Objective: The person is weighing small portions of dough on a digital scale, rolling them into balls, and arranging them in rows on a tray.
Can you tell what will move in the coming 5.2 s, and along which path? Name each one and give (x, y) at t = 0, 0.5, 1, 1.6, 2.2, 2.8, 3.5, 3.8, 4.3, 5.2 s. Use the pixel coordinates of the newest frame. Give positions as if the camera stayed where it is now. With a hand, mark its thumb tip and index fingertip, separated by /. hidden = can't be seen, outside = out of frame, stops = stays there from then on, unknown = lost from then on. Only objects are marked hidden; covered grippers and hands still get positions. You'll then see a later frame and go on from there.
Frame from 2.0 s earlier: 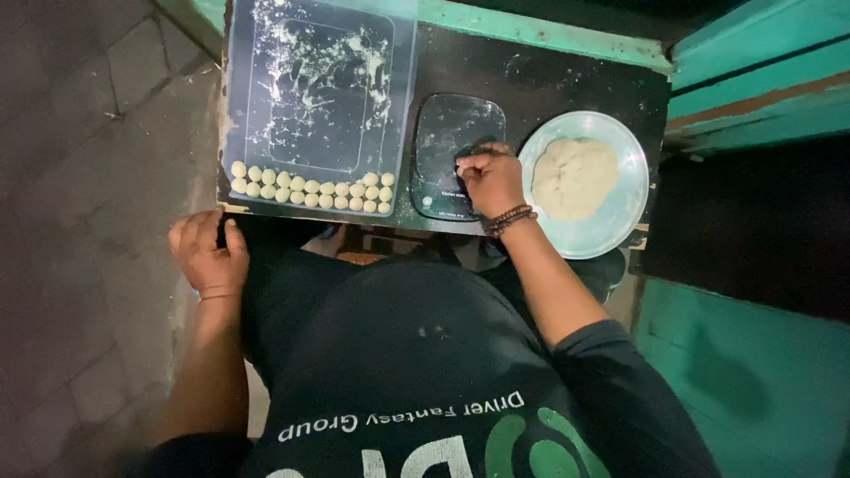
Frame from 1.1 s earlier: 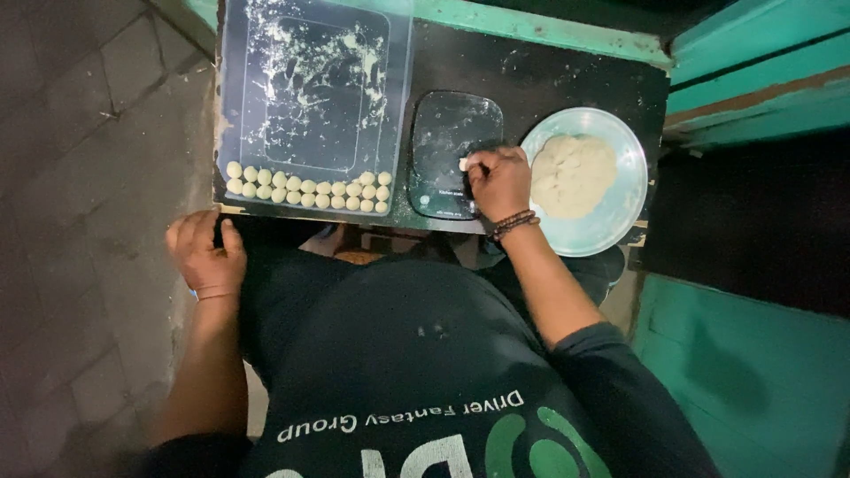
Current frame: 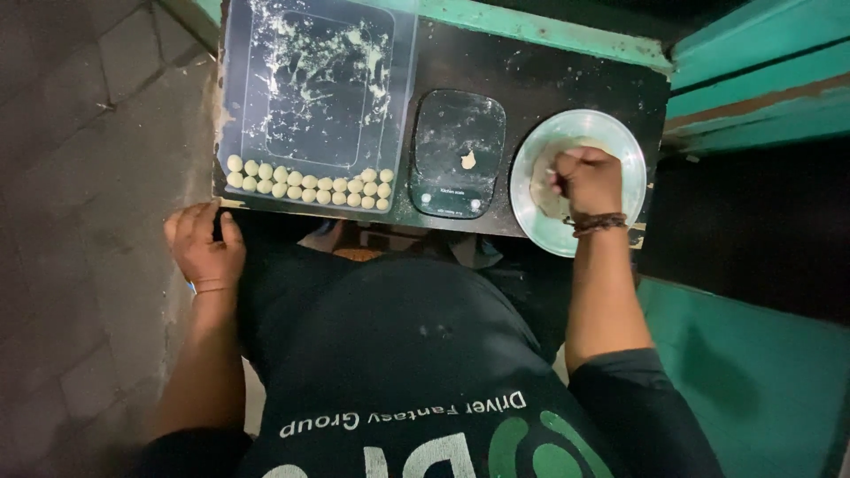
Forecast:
left hand: (225, 213)/(220, 204) (223, 216)/(219, 204) (223, 214)/(220, 203) (278, 194)/(275, 182) (402, 142)/(420, 130) (496, 255)/(508, 129) (504, 246)/(515, 130) (512, 253)/(528, 140) (521, 270)/(546, 162) (509, 231)/(518, 133)
right hand: (556, 161)/(561, 156) (478, 156)/(478, 156) (485, 158)/(485, 148) (475, 156)/(486, 143) (405, 190)/(391, 185) (540, 170)/(445, 148) (539, 157)/(446, 113) (526, 150)/(445, 116) (521, 247)/(507, 148) (523, 140)/(437, 113)

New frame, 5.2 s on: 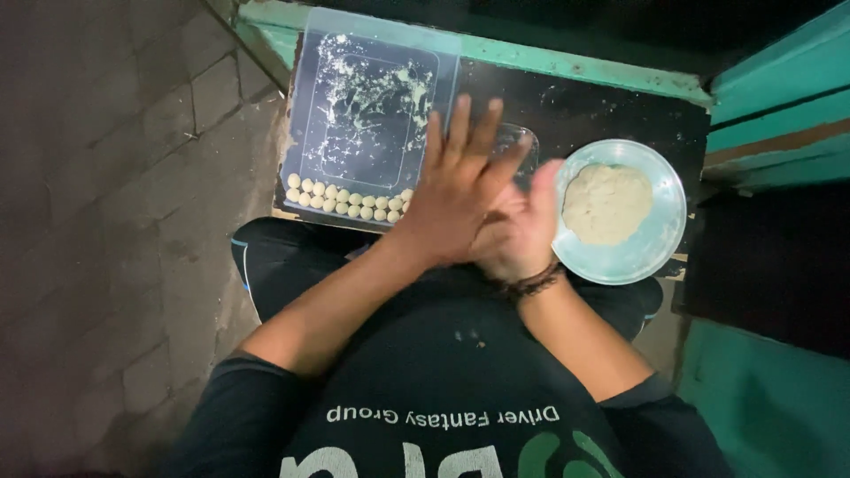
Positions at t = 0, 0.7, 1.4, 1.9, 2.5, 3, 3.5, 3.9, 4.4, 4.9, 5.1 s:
left hand: (531, 239)/(539, 148) (524, 226)/(521, 133) (524, 242)/(531, 147) (519, 227)/(526, 136) (530, 249)/(536, 155) (530, 261)/(546, 165) (445, 168)/(463, 136) (455, 212)/(459, 192) (399, 192)/(402, 179) (389, 191)/(392, 188) (392, 193)/(395, 191)
right hand: (547, 158)/(468, 134) (532, 190)/(480, 142) (540, 158)/(471, 132) (534, 268)/(557, 178) (531, 164)/(462, 143) (519, 160)/(472, 158) (476, 169)/(439, 149) (485, 159)/(442, 147) (494, 160)/(461, 157) (492, 172)/(468, 170) (493, 173)/(469, 171)

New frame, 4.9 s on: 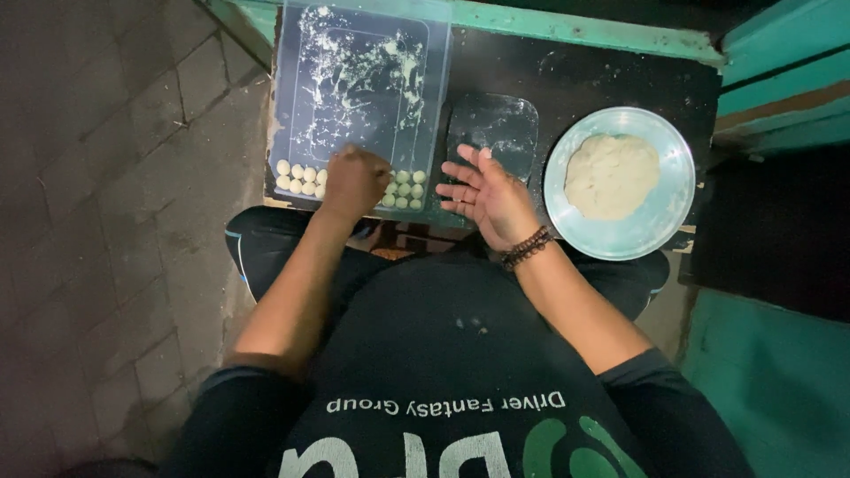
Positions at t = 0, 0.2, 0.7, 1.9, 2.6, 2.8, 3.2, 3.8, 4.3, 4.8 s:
small dough ball: hidden hidden hidden hidden hidden hidden hidden hidden (648, 201) (592, 181)
left hand: (384, 175)/(387, 171) (387, 177)/(390, 174) (384, 177)/(386, 172) (400, 245)/(404, 237) (405, 251)/(405, 246) (404, 249)/(404, 244) (406, 246)/(406, 243) stops
right hand: (489, 151)/(464, 149) (490, 152)/(465, 151) (489, 160)/(469, 158) (645, 178)/(652, 173) (642, 185)/(644, 175) (642, 182)/(642, 179) (645, 185)/(648, 193) (654, 186)/(654, 180) (662, 183)/(658, 181) (597, 163)/(590, 157)

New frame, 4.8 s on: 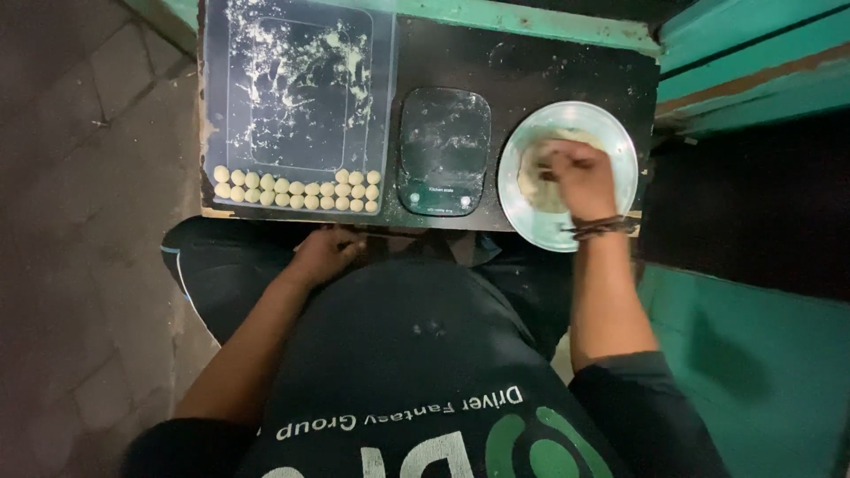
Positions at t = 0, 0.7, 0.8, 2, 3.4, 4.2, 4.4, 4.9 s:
small dough ball: (546, 174) (445, 162) (447, 163) (447, 161) hidden hidden hidden hidden
left hand: (362, 245)/(362, 241) (359, 246)/(359, 241) (359, 245)/(360, 240) (359, 245)/(360, 242) (371, 170)/(380, 144) (407, 175)/(422, 137) (452, 217)/(455, 140) (502, 310)/(525, 196)
right hand: (550, 157)/(543, 151) (453, 163)/(448, 157) (455, 163)/(450, 153) (555, 147)/(565, 150) (379, 196)/(372, 186) (425, 166)/(389, 143) (440, 167)/(383, 143) (516, 166)/(438, 97)

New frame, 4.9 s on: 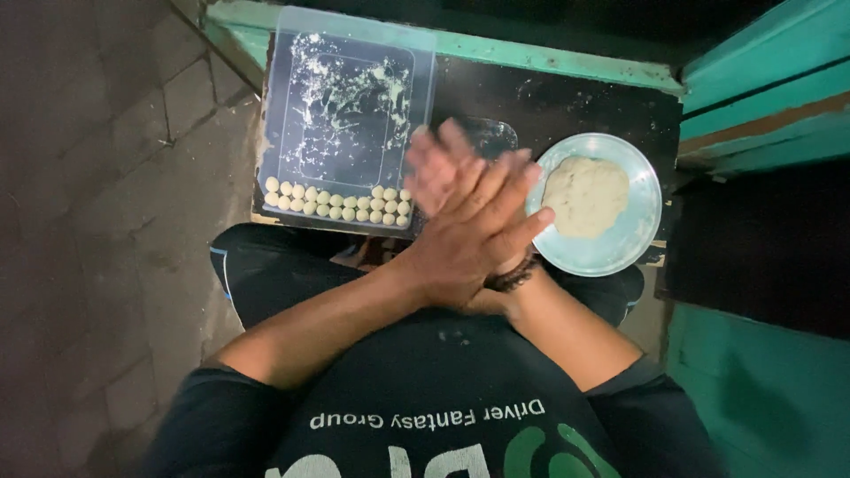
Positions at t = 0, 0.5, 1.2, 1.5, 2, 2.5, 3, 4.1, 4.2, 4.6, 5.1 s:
left hand: (523, 309)/(548, 202) (495, 256)/(517, 153) (516, 273)/(537, 184) (516, 288)/(555, 198) (511, 254)/(522, 154) (520, 287)/(550, 194) (511, 254)/(521, 157) (506, 242)/(514, 148) (513, 256)/(523, 161) (520, 266)/(533, 177) (471, 211)/(454, 120)
right hand: (540, 177)/(473, 115) (528, 188)/(461, 167) (534, 159)/(453, 129) (550, 151)/(476, 118) (532, 165)/(450, 131) (530, 165)/(453, 118) (527, 144)/(471, 156) (512, 191)/(453, 164) (513, 185)/(463, 162) (479, 210)/(459, 193) (443, 218)/(428, 189)

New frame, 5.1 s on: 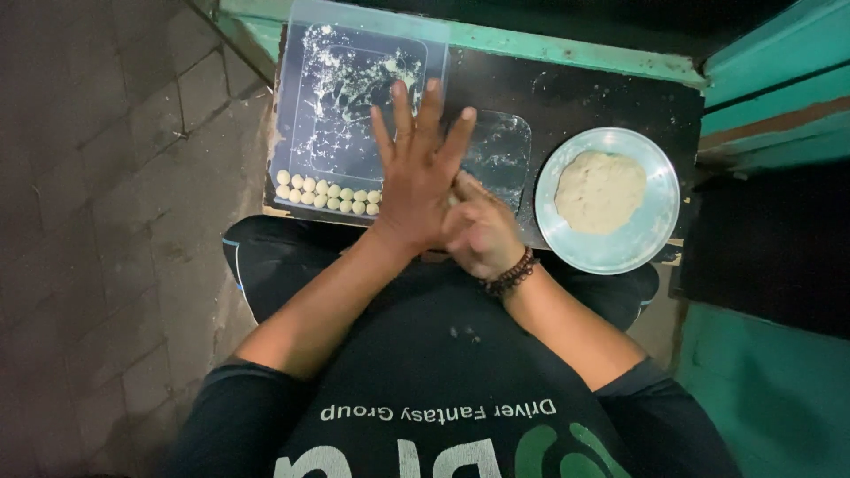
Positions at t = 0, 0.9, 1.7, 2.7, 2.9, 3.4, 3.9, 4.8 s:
small dough ball: (453, 199) hidden hidden (374, 185) stops
left hand: (480, 207)/(464, 114) (374, 175)/(374, 167) (370, 184)/(370, 183) (420, 232)/(423, 224) (419, 251)/(423, 244) (411, 265)/(414, 260) stops
right hand: (452, 213)/(437, 185) (474, 172)/(469, 158) (499, 197)/(498, 189) (581, 169)/(588, 168) (592, 162)/(592, 159) (586, 176)/(584, 166) (605, 164)/(604, 153) (601, 171)/(600, 166)

